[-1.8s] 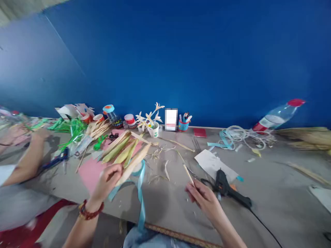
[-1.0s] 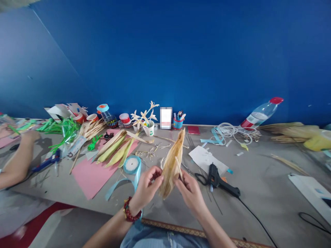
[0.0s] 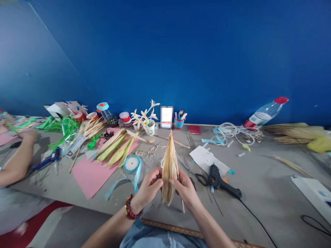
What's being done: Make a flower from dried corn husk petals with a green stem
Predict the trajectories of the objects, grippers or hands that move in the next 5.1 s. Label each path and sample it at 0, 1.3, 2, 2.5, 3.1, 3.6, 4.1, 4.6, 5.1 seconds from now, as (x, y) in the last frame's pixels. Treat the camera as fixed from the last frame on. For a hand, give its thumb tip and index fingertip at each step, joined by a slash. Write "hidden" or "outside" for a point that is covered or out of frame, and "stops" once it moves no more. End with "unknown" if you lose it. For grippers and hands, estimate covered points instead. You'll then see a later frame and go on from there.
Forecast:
large dried corn husk: (170, 169) (170, 169) (170, 168) (170, 168) (204, 161) (181, 166) (176, 165) (179, 168) (199, 161)
wooden stick: (180, 187) (180, 191) hidden hidden hidden (189, 193) (194, 188) (199, 183) (205, 179)
corn husk petal strip: hidden hidden hidden hidden hidden hidden hidden (163, 165) (152, 157)
narrow corn husk strip: hidden hidden hidden hidden (140, 159) (170, 158) (169, 159) (162, 164) (150, 158)
left hand: (166, 178)/(165, 181) (161, 182)/(161, 184) (161, 181)/(161, 185) (161, 181)/(161, 185) (143, 166)/(144, 169) (173, 176)/(172, 180) (169, 179)/(169, 181) (160, 173)/(158, 177) (147, 164)/(149, 163)
right hand: (169, 179)/(168, 175) (168, 180)/(166, 176) (169, 180)/(167, 179) (169, 180)/(168, 180) (192, 172)/(192, 174) (178, 178)/(177, 179) (175, 178)/(174, 180) (178, 181)/(180, 187) (192, 169)/(191, 170)

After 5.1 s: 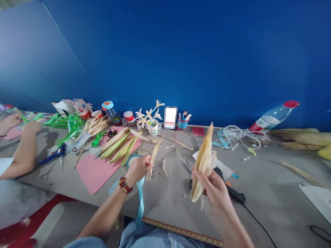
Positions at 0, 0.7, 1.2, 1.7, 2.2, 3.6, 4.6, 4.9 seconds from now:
large dried corn husk: (203, 163) (132, 160) (121, 137) (121, 141) stops
wooden stick: (208, 181) (166, 184) (178, 179) (178, 174) (178, 165) (183, 174) (192, 176) (191, 176)
corn husk petal strip: (155, 157) (154, 159) (154, 159) (154, 159) (155, 155) (171, 166) (187, 153) (185, 157)
left hand: (149, 164)/(151, 162) (131, 157)/(134, 159) (128, 141)/(130, 141) (167, 170)/(162, 176) (155, 162)/(152, 164) (153, 167)/(156, 164) (176, 173)/(175, 175) (173, 170)/(173, 176)
right hand: (195, 171)/(194, 172) (159, 190)/(157, 189) (171, 181)/(169, 183) (167, 174)/(167, 176) (172, 164)/(174, 176) (172, 166)/(176, 168) (182, 167)/(183, 169) (179, 168)/(180, 173)

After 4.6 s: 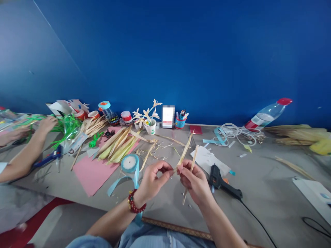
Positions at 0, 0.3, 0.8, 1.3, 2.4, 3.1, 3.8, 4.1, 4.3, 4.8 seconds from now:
wooden stick: (190, 174) (189, 174) (191, 173) (181, 178) (180, 192) (197, 198) (181, 193) (177, 185) (177, 186) (195, 198)
corn husk petal strip: (185, 152) (183, 155) (185, 157) (192, 156) (172, 178) (173, 174) (175, 165) (176, 171) (171, 173) (174, 178)
left hand: (174, 171)/(173, 174) (172, 169)/(171, 175) (172, 173)/(170, 175) (169, 173)/(169, 176) (168, 176)/(166, 180) (158, 173)/(156, 178) (164, 173)/(164, 176) (168, 177)/(167, 182) (168, 178)/(166, 183) (162, 176)/(159, 180)
right hand: (180, 165)/(182, 168) (177, 166)/(179, 172) (178, 165)/(180, 173) (178, 174)/(176, 187) (173, 174)/(181, 192) (189, 171)/(197, 188) (172, 180)/(171, 193) (170, 177)/(173, 193) (170, 177)/(177, 196) (186, 174)/(195, 194)

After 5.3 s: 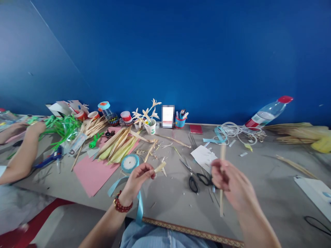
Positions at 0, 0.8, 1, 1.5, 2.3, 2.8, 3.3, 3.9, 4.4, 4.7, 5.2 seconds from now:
wooden stick: (222, 179) (180, 177) (180, 177) (180, 177) (188, 163) (181, 179) (177, 182) (185, 190) (189, 189) (194, 184) (178, 182)
corn husk petal strip: (160, 167) (176, 164) (178, 164) (172, 166) (170, 159) (174, 161) (173, 169) (173, 180) (174, 179) (175, 169) (164, 163)
left hand: (153, 169)/(152, 172) (169, 174)/(167, 173) (171, 177)/(169, 177) (165, 175)/(164, 175) (164, 166)/(162, 168) (167, 169)/(166, 173) (170, 177)/(170, 180) (170, 179)/(167, 183) (166, 179)/(163, 182) (159, 176)/(157, 179) (159, 170)/(158, 170)
right hand: (220, 161)/(214, 166) (174, 168)/(175, 176) (177, 166)/(179, 175) (181, 163)/(176, 171) (189, 167)/(188, 163) (179, 177)/(177, 182) (172, 176)/(173, 191) (178, 178)/(182, 196) (186, 175)/(191, 194) (189, 164)/(186, 179) (180, 168)/(175, 167)

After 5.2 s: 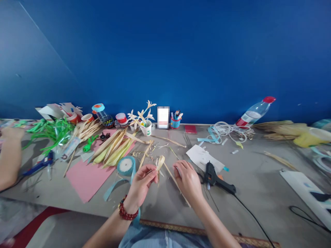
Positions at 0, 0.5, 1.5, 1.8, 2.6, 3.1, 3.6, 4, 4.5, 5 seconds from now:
black-handled scissors: (188, 172) (188, 172) (178, 190) (175, 190) (175, 187) (176, 187) (176, 187) (176, 187) (180, 184) (183, 190)
corn husk petal strip: (160, 163) (160, 162) (164, 163) (167, 164) (168, 167) (168, 167) (168, 168) (168, 168) (164, 173) (162, 173)
left hand: (156, 171)/(155, 171) (158, 170)/(157, 171) (163, 172)/(161, 177) (165, 175)/(162, 179) (167, 177)/(164, 182) (165, 177)/(165, 182) (165, 177)/(163, 181) (164, 177)/(163, 181) (160, 177)/(157, 181) (155, 170)/(155, 174)
right hand: (176, 168)/(172, 167) (195, 182)/(197, 178) (182, 202)/(177, 199) (178, 201)/(175, 201) (177, 196)/(176, 198) (177, 195)/(177, 198) (176, 193)/(175, 198) (176, 194)/(176, 200) (180, 189)/(181, 197) (186, 199)/(185, 198)

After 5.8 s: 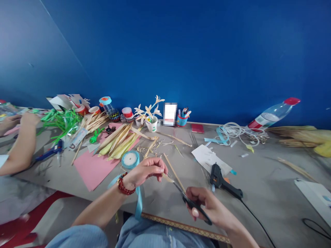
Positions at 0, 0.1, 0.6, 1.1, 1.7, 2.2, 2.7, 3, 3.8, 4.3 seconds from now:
black-handled scissors: (185, 196) (185, 196) (185, 197) (185, 197) (186, 197) (188, 171) (184, 168) (182, 168) (174, 186) (175, 186)
corn husk petal strip: (168, 178) (168, 179) (168, 178) (167, 177) (167, 179) (172, 182) (171, 172) (170, 173) (166, 165) (165, 162)
left hand: (164, 170)/(161, 173) (164, 170)/(161, 172) (165, 169)/(162, 172) (164, 170)/(161, 172) (165, 170)/(161, 172) (169, 173)/(166, 176) (170, 170)/(170, 171) (172, 172)/(168, 176) (166, 170)/(164, 172) (167, 170)/(165, 172)
right hand: (191, 210)/(195, 207) (190, 210)/(195, 207) (191, 212)/(195, 209) (191, 211)/(196, 209) (188, 210)/(199, 206) (179, 184)/(182, 174) (173, 177)/(182, 174) (171, 176)/(180, 174) (173, 193)/(179, 195) (174, 193)/(179, 198)

